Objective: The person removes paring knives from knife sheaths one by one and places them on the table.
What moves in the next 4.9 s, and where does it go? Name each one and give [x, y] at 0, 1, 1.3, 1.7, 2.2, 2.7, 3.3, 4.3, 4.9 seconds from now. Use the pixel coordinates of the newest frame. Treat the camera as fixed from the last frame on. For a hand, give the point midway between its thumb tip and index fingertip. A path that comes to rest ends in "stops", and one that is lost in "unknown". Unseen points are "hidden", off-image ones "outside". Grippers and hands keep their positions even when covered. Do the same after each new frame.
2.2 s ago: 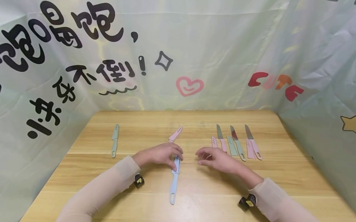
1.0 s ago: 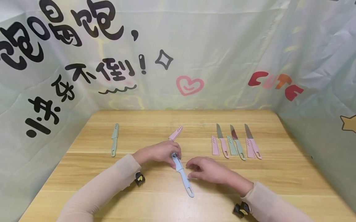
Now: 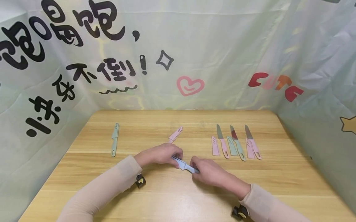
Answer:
light blue paring knife: [187, 167] [188, 160] [189, 157] [189, 155] [190, 154] [191, 152] [191, 150] stops
light blue knife sheath: [179, 162] [181, 159] [181, 156] [181, 155] [181, 154] [180, 150] [179, 147] stops
left hand: [182, 166] [183, 161] [183, 159] [183, 157] [181, 153] [178, 147] [177, 143] stops
right hand: [195, 173] [194, 163] [194, 160] [195, 158] [196, 157] [197, 154] [197, 152] [195, 151] [192, 150]

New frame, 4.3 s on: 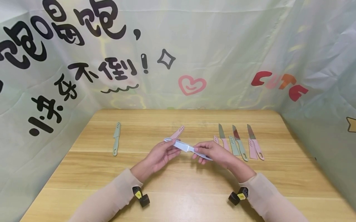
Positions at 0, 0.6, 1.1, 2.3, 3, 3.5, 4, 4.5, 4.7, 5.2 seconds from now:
left hand: [179, 141] [178, 141] [178, 142] [177, 144] [176, 144] [174, 143] [173, 143] stops

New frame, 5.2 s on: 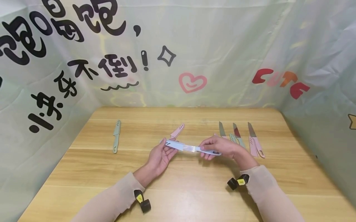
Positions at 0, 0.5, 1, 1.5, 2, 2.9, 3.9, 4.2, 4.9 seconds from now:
light blue paring knife: [197, 149] [198, 148] [201, 147] [203, 146] [204, 140] [209, 138] stops
light blue knife sheath: [175, 145] [173, 144] [171, 142] [170, 140] [168, 138] [175, 134] [183, 133] [186, 134] [190, 135]
left hand: [171, 139] [169, 138] [167, 137] [166, 136] [165, 133] [173, 129] [182, 126] [185, 127] [192, 127]
right hand: [203, 151] [205, 150] [207, 149] [209, 147] [211, 142] [213, 140] stops

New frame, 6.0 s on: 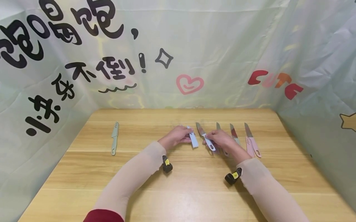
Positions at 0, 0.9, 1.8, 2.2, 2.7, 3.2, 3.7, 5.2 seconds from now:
light blue knife sheath: [194, 139] [194, 142] [196, 145] [195, 146] stops
pink paring knife: hidden hidden hidden hidden hidden hidden [164, 148] [169, 141]
left hand: [196, 132] [198, 136] [198, 139] [197, 141] [197, 139] [191, 134] [186, 133] [179, 135]
right hand: [209, 137] [207, 138] [207, 141] [208, 142] [209, 142] [210, 140] [206, 136] [190, 134]

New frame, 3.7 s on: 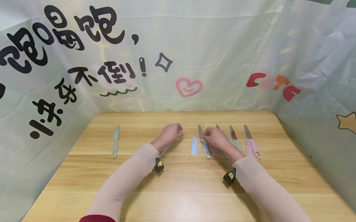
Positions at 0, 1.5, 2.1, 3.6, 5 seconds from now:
pink paring knife: [165, 150] [169, 143] [170, 142] [179, 137] [175, 138]
pink knife sheath: hidden [177, 132] [176, 131] [173, 129] [166, 133]
left hand: [186, 134] [179, 137] [179, 133] [175, 127] [165, 130]
right hand: [206, 138] [190, 136] [187, 136] [181, 142] [180, 139]

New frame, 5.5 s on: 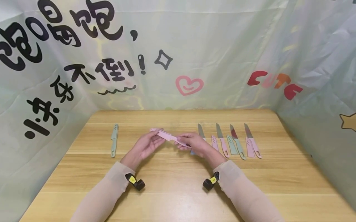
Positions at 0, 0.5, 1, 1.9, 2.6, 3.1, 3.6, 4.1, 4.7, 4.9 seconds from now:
pink paring knife: [174, 139] [172, 142] [170, 145] [170, 148] [169, 148] [170, 148] [172, 148] [173, 147] stops
pink knife sheath: [165, 134] [163, 139] [161, 141] [160, 145] [160, 145] [160, 145] [159, 144] stops
left hand: [162, 131] [160, 134] [158, 136] [158, 140] [158, 140] [158, 140] [157, 140] stops
right hand: [180, 140] [177, 143] [174, 147] [173, 150] [173, 150] [175, 149] [176, 149] [177, 149] [179, 149] [180, 149]

